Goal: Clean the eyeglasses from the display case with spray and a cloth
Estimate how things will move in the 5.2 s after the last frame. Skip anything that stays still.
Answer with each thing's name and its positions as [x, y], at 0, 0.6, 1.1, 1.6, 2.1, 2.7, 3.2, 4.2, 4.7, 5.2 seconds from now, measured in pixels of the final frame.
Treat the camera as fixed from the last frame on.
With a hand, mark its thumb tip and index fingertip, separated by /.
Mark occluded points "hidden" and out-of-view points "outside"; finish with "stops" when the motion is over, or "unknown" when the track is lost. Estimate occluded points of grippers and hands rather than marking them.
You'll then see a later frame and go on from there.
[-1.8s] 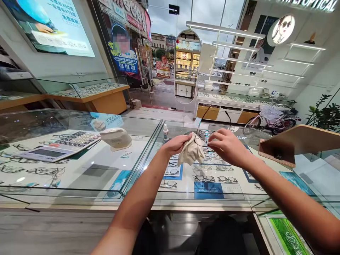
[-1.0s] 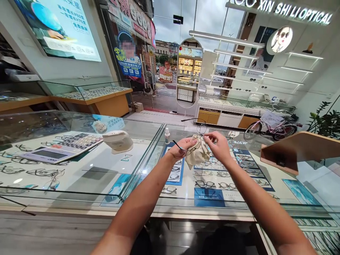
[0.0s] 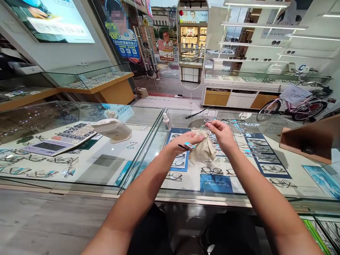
thin black-framed eyeglasses: [203, 126] [202, 126] [204, 125] [204, 125] [202, 128] [205, 126] [203, 130] [201, 130] [195, 138] [198, 138]
beige cleaning cloth: [202, 149] [203, 146] [204, 144] [202, 145] [194, 134] [196, 131] [197, 127] [195, 125] [196, 130] [196, 130]
left hand: [207, 138]/[207, 144] [208, 138]/[209, 136] [206, 131]/[207, 129] [204, 130]/[204, 136] [194, 127]/[194, 124] [194, 133]/[199, 125] [193, 129]/[197, 121] [195, 125]/[198, 120] [200, 125]/[199, 128] [199, 129]/[200, 129]
right hand: [207, 125]/[208, 126] [205, 126]/[205, 129] [206, 126]/[205, 128] [207, 124]/[207, 127] [206, 125]/[205, 129] [208, 125]/[206, 128] [207, 131]/[206, 134] [202, 132]/[203, 136] [197, 137]/[201, 141] [200, 136]/[204, 139]

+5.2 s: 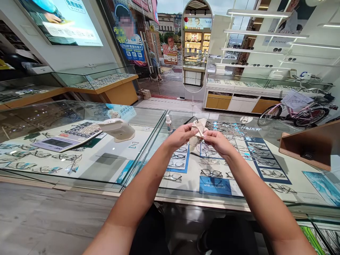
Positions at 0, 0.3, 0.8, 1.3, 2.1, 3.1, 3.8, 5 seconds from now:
thin black-framed eyeglasses: [199, 140] [197, 142] [196, 140] [197, 139] [194, 135] [190, 138] [209, 130] [210, 125]
beige cleaning cloth: [197, 132] [195, 136] [195, 136] [196, 136] [195, 136] [196, 136] [197, 139] [174, 115]
left hand: [200, 131]/[201, 131] [202, 135]/[201, 135] [202, 129]/[197, 134] [205, 133]/[200, 132] [198, 131]/[197, 132] [200, 127]/[199, 133] [197, 129]/[199, 131] [168, 103]/[171, 106]
right hand: [201, 137]/[204, 140] [197, 140]/[200, 144] [199, 139]/[204, 143] [201, 140]/[201, 143] [202, 136]/[196, 134] [196, 141]/[191, 140] [220, 122]/[222, 125] [214, 128]/[218, 133]

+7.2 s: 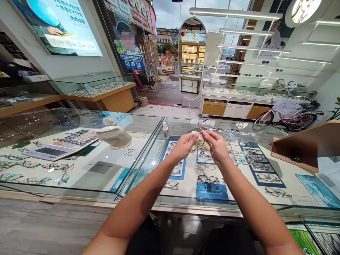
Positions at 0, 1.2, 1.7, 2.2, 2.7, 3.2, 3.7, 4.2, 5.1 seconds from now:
thin black-framed eyeglasses: [203, 132] [202, 134] [202, 133] [217, 124] [212, 130] [201, 136] [203, 135] [200, 131] [214, 79]
beige cleaning cloth: [198, 140] [197, 145] [198, 145] [184, 137] [189, 145] [187, 146] [185, 146] [183, 147] [183, 147]
left hand: [201, 135]/[202, 141] [200, 133]/[196, 142] [203, 136]/[199, 142] [185, 124]/[183, 133] [192, 140]/[186, 145] [201, 142]/[194, 123] [204, 144]/[199, 131] [196, 134]/[188, 121] [206, 90]/[195, 66]
right hand: [203, 133]/[202, 133] [202, 134]/[204, 137] [201, 135]/[203, 137] [217, 126]/[216, 126] [216, 127]/[216, 131] [207, 136]/[209, 140] [210, 135]/[210, 141] [205, 135]/[215, 123] [222, 88]/[238, 71]

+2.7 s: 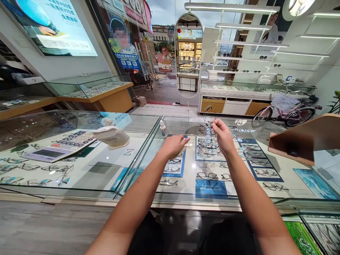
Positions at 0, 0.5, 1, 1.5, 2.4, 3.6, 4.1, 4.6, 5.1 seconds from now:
thin black-framed eyeglasses: [208, 127] [198, 134] [200, 132] [196, 128] [206, 75] [205, 79] stops
beige cleaning cloth: [186, 143] [185, 143] [182, 144] [178, 144] stops
left hand: [189, 137]/[184, 143] [198, 140]/[190, 120] [201, 141]/[195, 128] [192, 132]/[184, 119] [199, 86]/[187, 62] [200, 87]/[181, 70] stops
right hand: [212, 124]/[213, 128] [203, 133]/[205, 137] [206, 132]/[207, 138] [201, 132]/[211, 120] [214, 85]/[230, 66] [212, 87]/[228, 71] [211, 87]/[225, 74] [210, 88]/[223, 76] [209, 89]/[222, 78]

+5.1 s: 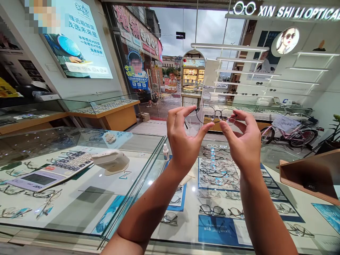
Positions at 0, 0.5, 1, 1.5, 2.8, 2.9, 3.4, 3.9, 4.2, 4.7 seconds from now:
thin black-framed eyeglasses: [217, 115] [215, 116] [213, 114] [214, 114] [213, 115] [213, 115] [215, 120] [220, 128] [220, 128] [215, 133]
left hand: [213, 123]/[197, 107] [211, 121]/[196, 108] [210, 120]/[195, 107] [210, 121]/[196, 107] [209, 120]/[196, 107] [209, 120]/[196, 106] [212, 124]/[201, 107] [217, 133]/[210, 111] [217, 133]/[212, 110] [215, 137]/[211, 116]
right hand: [221, 123]/[232, 111] [222, 122]/[236, 110] [220, 121]/[232, 110] [220, 121]/[232, 108] [219, 122]/[232, 108] [219, 122]/[231, 110] [224, 121]/[224, 114] [222, 128]/[220, 131] [222, 130]/[220, 132] [221, 133]/[218, 138]

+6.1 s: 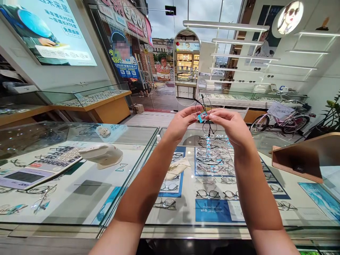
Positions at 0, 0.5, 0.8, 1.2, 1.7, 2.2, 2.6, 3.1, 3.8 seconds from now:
thin black-framed eyeglasses: [206, 115] [207, 113] [203, 112] [209, 122] [230, 144] [246, 140] [242, 135] [245, 134] [246, 134]
left hand: [199, 116]/[203, 109] [209, 117]/[207, 122] [206, 116]/[204, 120] [209, 121]/[207, 126] [225, 144]/[222, 147] [238, 140]/[236, 143] [241, 129]/[239, 133] [247, 130]/[243, 132] [249, 134]/[244, 135]
right hand: [208, 117]/[208, 119] [206, 114]/[205, 116] [203, 118]/[201, 117] [234, 113]/[238, 126] [276, 142]/[278, 155] [251, 145]/[253, 136] [247, 145]/[237, 151] [246, 144]/[236, 147] [246, 143]/[236, 148]

